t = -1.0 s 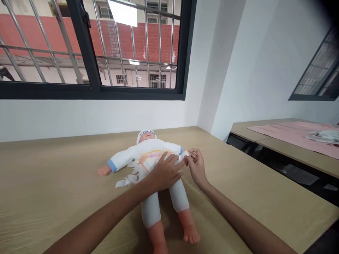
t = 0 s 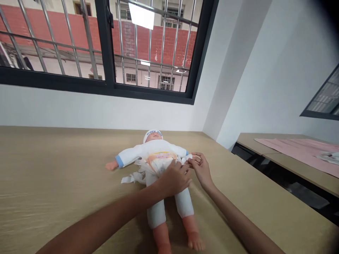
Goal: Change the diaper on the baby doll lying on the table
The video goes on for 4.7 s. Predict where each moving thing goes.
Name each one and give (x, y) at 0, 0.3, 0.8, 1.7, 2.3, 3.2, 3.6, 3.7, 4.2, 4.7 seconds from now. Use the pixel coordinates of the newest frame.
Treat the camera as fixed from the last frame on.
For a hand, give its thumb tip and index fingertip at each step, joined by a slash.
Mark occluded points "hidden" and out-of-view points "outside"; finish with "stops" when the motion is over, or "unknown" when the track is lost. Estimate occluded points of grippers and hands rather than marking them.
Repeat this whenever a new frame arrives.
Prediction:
white patterned diaper: (160, 163) (160, 163) (160, 163) (158, 162) (167, 166) (161, 166) (161, 166) (160, 165) (164, 161) (156, 166)
left hand: (192, 180)/(187, 175) (190, 179)/(187, 176) (190, 179)/(189, 176) (192, 183)/(187, 167) (160, 163)/(157, 162) (130, 189)/(135, 181) (126, 188)/(123, 180) (127, 183)/(123, 181) (131, 161)/(124, 165) (130, 153)/(120, 158)
right hand: (189, 158)/(193, 154) (178, 154)/(172, 150) (176, 152)/(171, 149) (181, 150)/(176, 146) (179, 154)/(173, 152) (170, 155)/(167, 155) (169, 156)/(167, 156) (170, 155)/(167, 154) (133, 173)/(136, 170) (151, 161)/(149, 142)

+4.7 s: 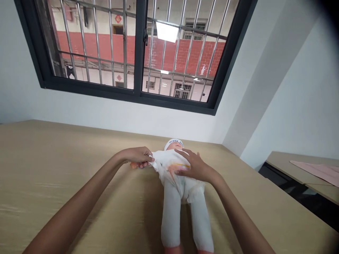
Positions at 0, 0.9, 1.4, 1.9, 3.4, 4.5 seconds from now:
white patterned diaper: (181, 180) (176, 186) (178, 182) (180, 182) (179, 184) (179, 180)
left hand: (157, 162)/(147, 165) (175, 164)/(170, 170) (175, 169)/(175, 169) (174, 168)/(178, 170) (174, 167)/(170, 167) (139, 167)/(138, 164)
right hand: (176, 173)/(173, 152) (165, 175)/(166, 168) (189, 162)/(186, 152) (183, 172)/(182, 166) (187, 172)/(187, 173) (211, 182)/(215, 181)

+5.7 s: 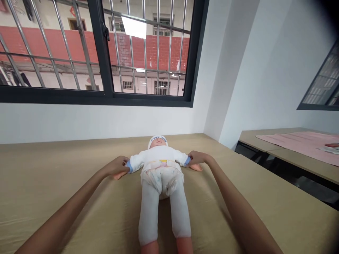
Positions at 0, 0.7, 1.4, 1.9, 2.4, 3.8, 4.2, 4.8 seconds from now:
left hand: (127, 169)/(127, 168) (130, 162)/(135, 156) (137, 165)/(136, 161) (133, 164)/(138, 155) (140, 166)/(140, 161) (136, 165)/(138, 157) stops
right hand: (188, 167)/(189, 165) (190, 158)/(188, 157) (185, 161)/(183, 158) (188, 160)/(187, 157) (177, 163)/(178, 158) (180, 161)/(180, 154) (176, 160)/(179, 153) (178, 158)/(179, 150)

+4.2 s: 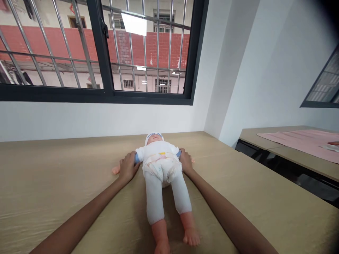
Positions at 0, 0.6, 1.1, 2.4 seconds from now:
right hand: (175, 157)/(179, 150) (177, 155)/(178, 147) (177, 156)/(175, 147) (182, 159)/(177, 157)

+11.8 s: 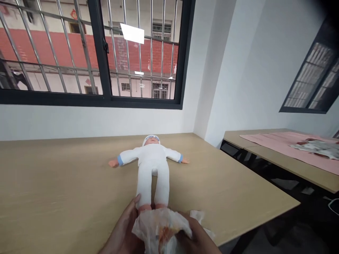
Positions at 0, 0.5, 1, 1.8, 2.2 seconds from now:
baby doll in white outfit: (153, 158) (153, 157) (147, 152) (144, 151) (141, 151)
white patterned diaper: (162, 229) (188, 207) (176, 193) (165, 179) (152, 182)
right hand: (176, 228)/(170, 212) (202, 184)/(197, 182) unknown

